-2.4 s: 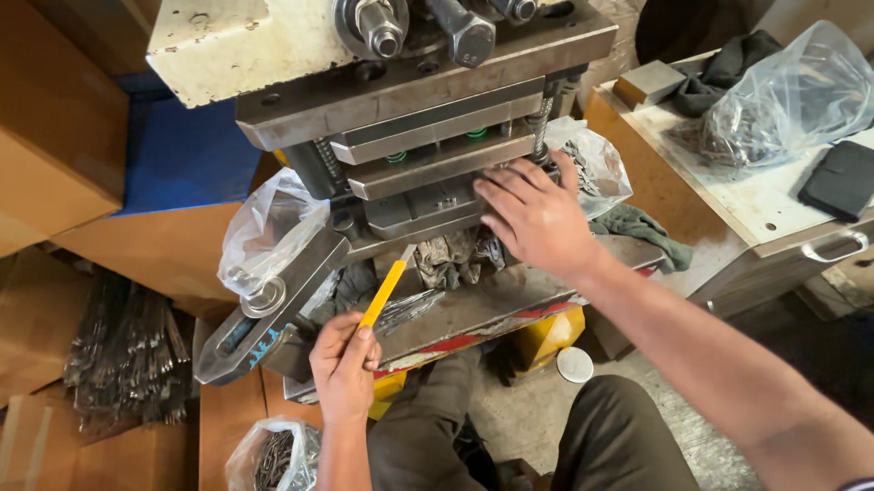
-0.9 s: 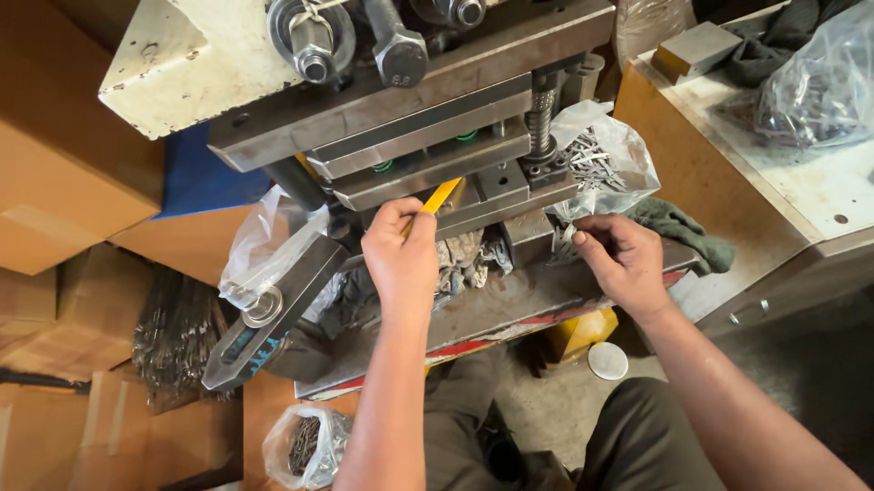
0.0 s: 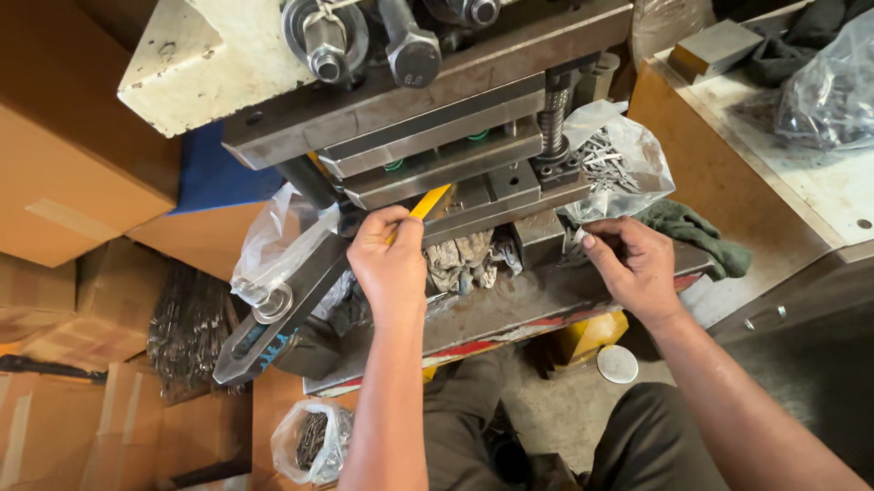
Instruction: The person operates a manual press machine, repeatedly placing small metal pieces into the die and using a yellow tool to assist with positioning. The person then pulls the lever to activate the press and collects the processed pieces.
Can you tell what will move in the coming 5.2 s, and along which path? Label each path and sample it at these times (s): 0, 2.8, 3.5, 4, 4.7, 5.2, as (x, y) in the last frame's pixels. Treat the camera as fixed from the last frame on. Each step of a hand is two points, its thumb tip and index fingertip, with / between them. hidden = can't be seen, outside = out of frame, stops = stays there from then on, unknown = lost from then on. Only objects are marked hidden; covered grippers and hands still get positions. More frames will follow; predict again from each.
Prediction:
yellow tool with metal tip: (423, 209) hidden (395, 279) (388, 279) (394, 279) (398, 281)
left hand: (413, 214)/(408, 208) (575, 287)/(571, 273) (384, 312)/(378, 297) (381, 307)/(378, 296) (388, 307)/(384, 296) (381, 311)/(374, 298)
right hand: (586, 237)/(589, 230) (524, 247)/(542, 185) (479, 214)/(487, 138) (454, 206)/(474, 132) (456, 205)/(469, 127) (622, 240)/(622, 231)

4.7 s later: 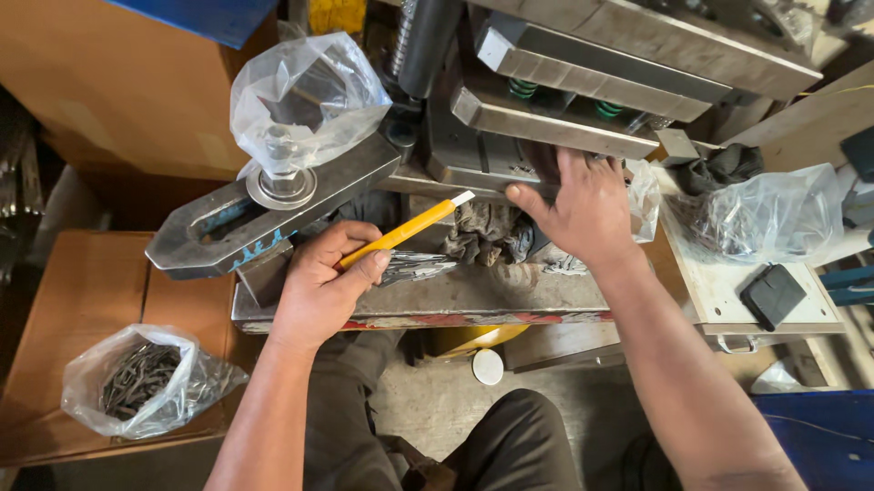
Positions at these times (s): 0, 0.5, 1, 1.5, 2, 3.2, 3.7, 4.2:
yellow tool with metal tip: (404, 230) (399, 235) (391, 231) stops
left hand: (385, 258)/(382, 243) (369, 258)/(365, 241) (361, 257)/(356, 237) (364, 255)/(358, 237) (358, 252)/(356, 234) (373, 257)/(374, 244) stops
right hand: (508, 188)/(558, 122) (605, 285)/(608, 278) (569, 292)/(571, 286) (540, 319)/(563, 293) (562, 319)/(569, 310) (476, 160)/(508, 106) (490, 172)/(542, 112) (484, 176)/(542, 115)

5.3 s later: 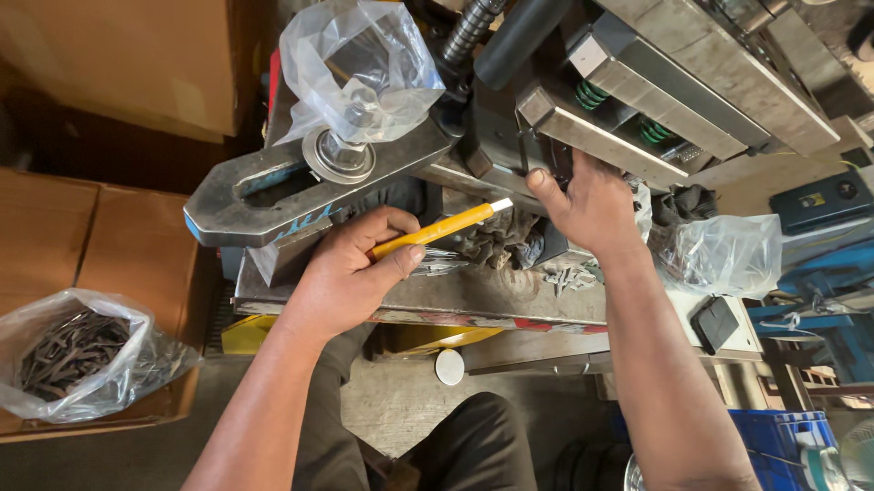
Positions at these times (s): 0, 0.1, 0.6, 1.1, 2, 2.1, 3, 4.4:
yellow tool with metal tip: (441, 228) (443, 225) (445, 223) (435, 223) (451, 191) (462, 158) (412, 215) (500, 165)
left hand: (422, 252)/(421, 240) (421, 252)/(420, 241) (420, 252)/(421, 238) (413, 246)/(413, 233) (408, 231)/(407, 224) (431, 191)/(428, 183) (380, 260)/(376, 253) (488, 171)/(482, 172)
right hand: (531, 175)/(576, 123) (534, 179)/(578, 129) (520, 195)/(597, 132) (532, 199)/(600, 140) (510, 205)/(544, 117) (503, 204)/(537, 121) (526, 200)/(536, 180) (499, 206)/(539, 146)

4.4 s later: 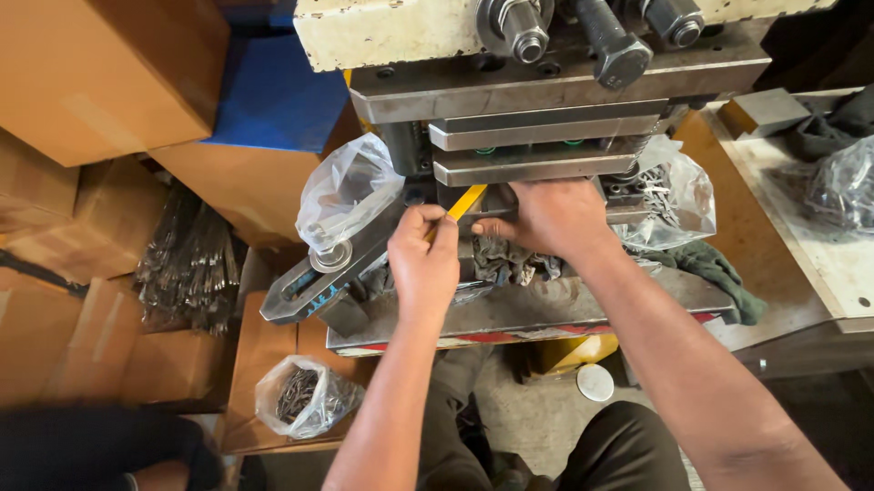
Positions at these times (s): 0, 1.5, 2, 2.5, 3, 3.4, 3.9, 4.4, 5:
yellow tool with metal tip: (462, 206) (411, 271) (413, 276) (411, 276) (412, 274) (412, 265) (411, 263) (394, 266) (407, 264)
small flat metal strip: hidden hidden hidden hidden hidden hidden hidden (513, 299) (524, 283)
left hand: (452, 215)/(449, 217) (396, 310)/(395, 295) (402, 311)/(399, 298) (400, 313)/(397, 297) (398, 309)/(395, 294) (403, 302)/(396, 286) (402, 307)/(394, 286) (391, 310)/(381, 289) (400, 305)/(393, 287)
right hand: (480, 236)/(502, 172) (480, 221)/(470, 209) (472, 213)/(478, 209) (469, 229)/(478, 158) (466, 230)/(476, 159) (507, 260)/(506, 246) (501, 308)/(503, 295) (520, 303)/(526, 299) (537, 293)/(534, 283)

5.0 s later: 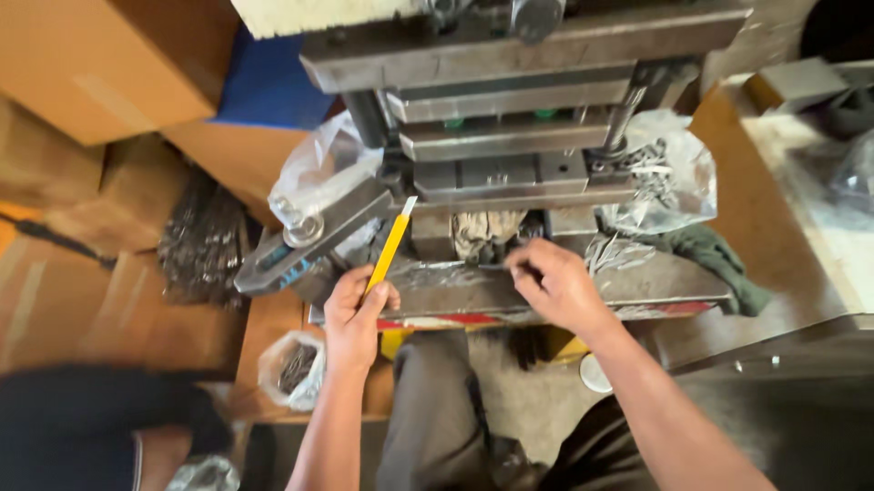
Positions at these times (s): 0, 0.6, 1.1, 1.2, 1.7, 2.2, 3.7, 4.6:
yellow tool with metal tip: (391, 247) (410, 240) (402, 241) (399, 242) (390, 246) (397, 244) (416, 268) (417, 266)
small flat metal strip: (503, 265) (480, 200) hidden hidden hidden hidden hidden hidden
left hand: (382, 287)/(377, 269) (396, 278)/(394, 261) (390, 278)/(389, 259) (387, 278)/(388, 259) (379, 279)/(380, 258) (385, 280)/(386, 260) (399, 284)/(398, 274) (398, 282)/(397, 272)
right hand: (515, 275)/(512, 264) (488, 263)/(494, 219) (437, 178)/(464, 137) (442, 177)/(472, 142) (442, 178)/(469, 136) (456, 195)/(465, 127) (518, 283)/(521, 273) (518, 288)/(523, 280)

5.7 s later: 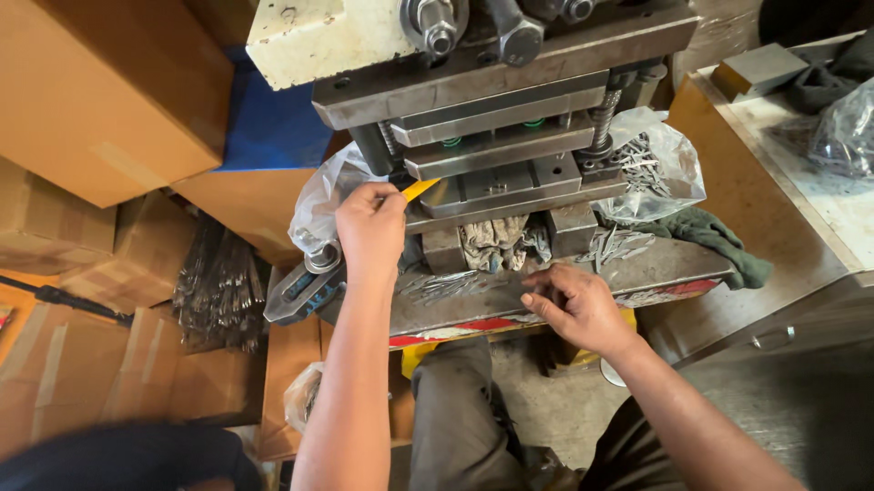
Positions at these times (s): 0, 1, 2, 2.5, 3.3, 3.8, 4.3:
yellow tool with metal tip: (411, 192) (433, 201) (439, 197) (440, 201) (434, 200) (415, 279) (421, 283)
left hand: (401, 196)/(403, 193) (416, 211)/(420, 210) (427, 207)/(423, 209) (423, 216)/(422, 216) (418, 216)/(419, 216) (395, 302)/(394, 300) (407, 304)/(406, 303)
right hand: (525, 300)/(529, 285) (521, 302)/(527, 287) (521, 303)/(527, 286) (520, 303)/(527, 290) (517, 299)/(525, 287) (475, 267)/(473, 229) (442, 220)/(455, 159)

